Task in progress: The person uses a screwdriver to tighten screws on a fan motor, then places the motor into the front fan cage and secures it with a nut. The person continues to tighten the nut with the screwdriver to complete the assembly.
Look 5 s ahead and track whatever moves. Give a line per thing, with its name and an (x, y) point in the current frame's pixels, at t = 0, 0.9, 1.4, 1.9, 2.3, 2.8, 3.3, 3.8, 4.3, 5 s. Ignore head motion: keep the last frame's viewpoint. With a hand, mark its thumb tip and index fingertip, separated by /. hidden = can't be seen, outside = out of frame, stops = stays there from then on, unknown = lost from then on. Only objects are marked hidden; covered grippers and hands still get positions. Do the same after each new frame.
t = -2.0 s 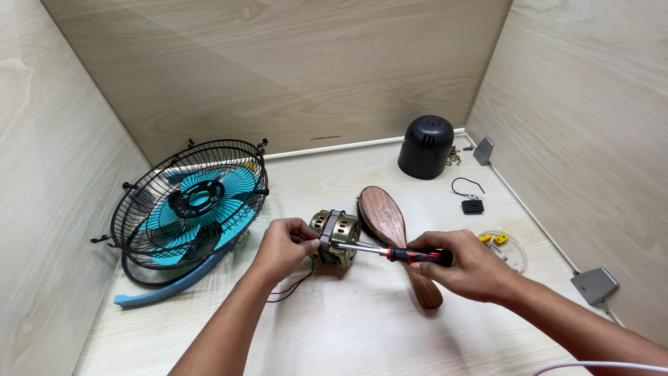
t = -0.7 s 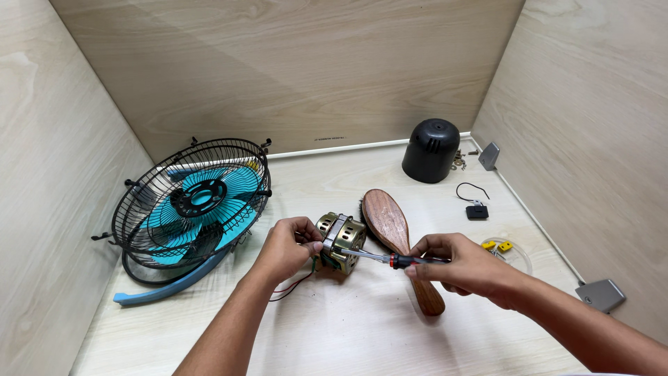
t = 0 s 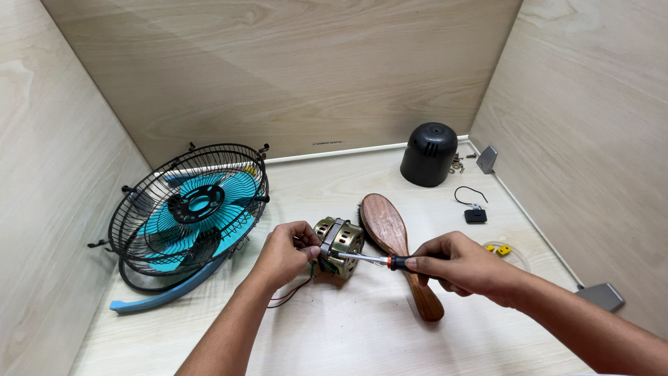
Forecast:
right hand: (406, 264)/(413, 276) (409, 267)/(409, 273) (407, 265)/(411, 276) (413, 276)/(414, 274) (406, 277)/(409, 266) (405, 263)/(414, 274) (409, 267)/(408, 259) (419, 277)/(414, 264) (409, 277)/(411, 269) (421, 278)/(417, 261)

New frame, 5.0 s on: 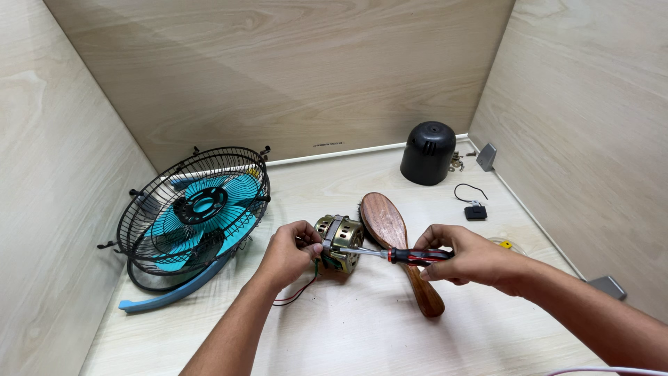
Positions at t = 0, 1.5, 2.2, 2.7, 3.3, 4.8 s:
red and black screwdriver: (396, 255) (396, 261) (416, 264) (423, 244) (402, 256) (399, 256)
metal fan motor with wires: (338, 243) (337, 247) (340, 242) (337, 246) (332, 254) (332, 256)
left hand: (322, 248)/(321, 247) (322, 253)/(322, 252) (360, 250)/(338, 216) (352, 259)/(329, 223) (352, 267)/(323, 234) (352, 265)/(325, 237)
right hand: (421, 275)/(418, 258) (414, 264)/(415, 272) (437, 270)/(434, 274) (443, 254)/(442, 258) (415, 273)/(417, 261) (417, 277)/(422, 262)

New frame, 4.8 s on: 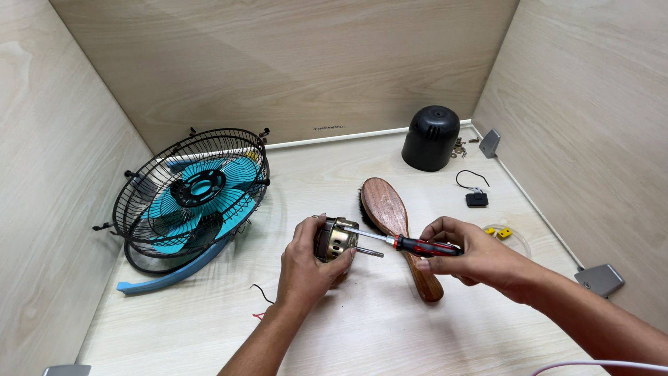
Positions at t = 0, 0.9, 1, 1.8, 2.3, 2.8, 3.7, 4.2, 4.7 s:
right hand: (420, 264)/(424, 249) (423, 235)/(428, 258) (416, 240)/(425, 259) (425, 254)/(425, 249) (418, 259)/(424, 243) (417, 251)/(421, 234) (420, 238)/(419, 247) (415, 254)/(420, 242) (414, 242)/(419, 245)

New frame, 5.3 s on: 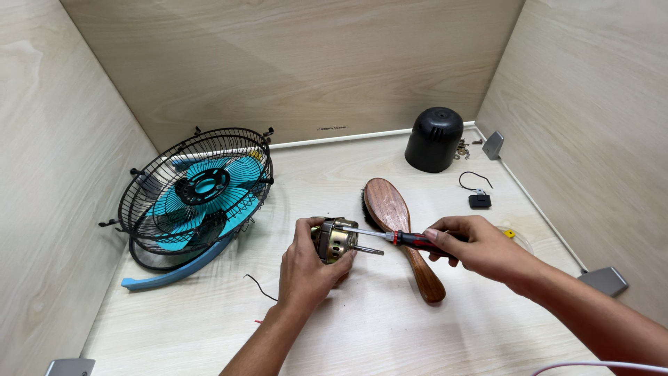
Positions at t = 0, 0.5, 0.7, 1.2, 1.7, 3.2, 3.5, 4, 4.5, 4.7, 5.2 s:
right hand: (422, 233)/(422, 242) (420, 220)/(428, 239) (418, 224)/(423, 239) (424, 225)/(427, 240) (422, 225)/(429, 233) (419, 216)/(425, 238) (420, 243)/(425, 225) (415, 239)/(426, 236) (422, 225)/(424, 241) (416, 249)/(423, 235) (419, 223)/(423, 247)

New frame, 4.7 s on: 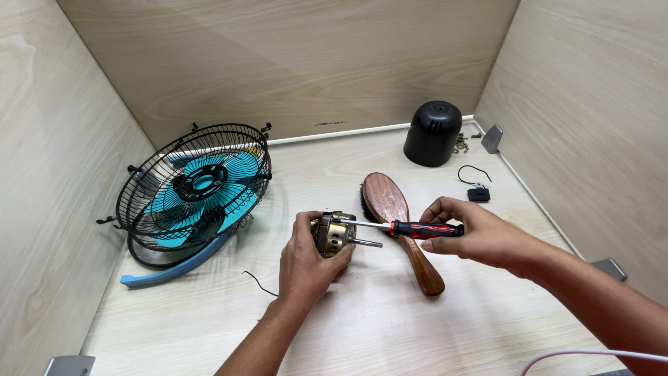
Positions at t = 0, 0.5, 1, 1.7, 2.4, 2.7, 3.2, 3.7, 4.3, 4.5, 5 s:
right hand: (416, 245)/(422, 230) (419, 219)/(423, 243) (416, 236)/(420, 231) (420, 243)/(420, 227) (414, 233)/(415, 234) (420, 243)/(416, 221) (413, 238)/(413, 227) (414, 234)/(414, 241) (409, 248)/(409, 232) (400, 243)/(400, 232) (407, 242)/(410, 235)

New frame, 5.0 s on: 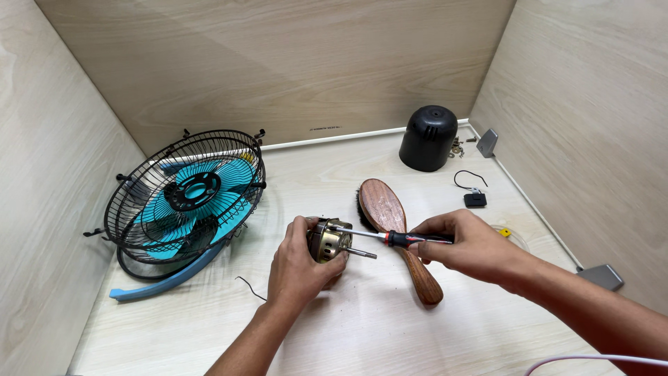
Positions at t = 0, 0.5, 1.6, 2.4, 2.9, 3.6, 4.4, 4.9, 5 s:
left hand: (344, 259)/(316, 229) (343, 275)/(318, 216) (342, 267)/(300, 227) (337, 270)/(313, 225) stops
right hand: (402, 250)/(406, 242) (411, 250)/(412, 252) (409, 262)/(411, 261) (407, 271)/(410, 245) (412, 244)/(416, 250) (408, 259)/(417, 249) (412, 240)/(419, 255) (411, 266)/(418, 255) (412, 256)/(418, 260)

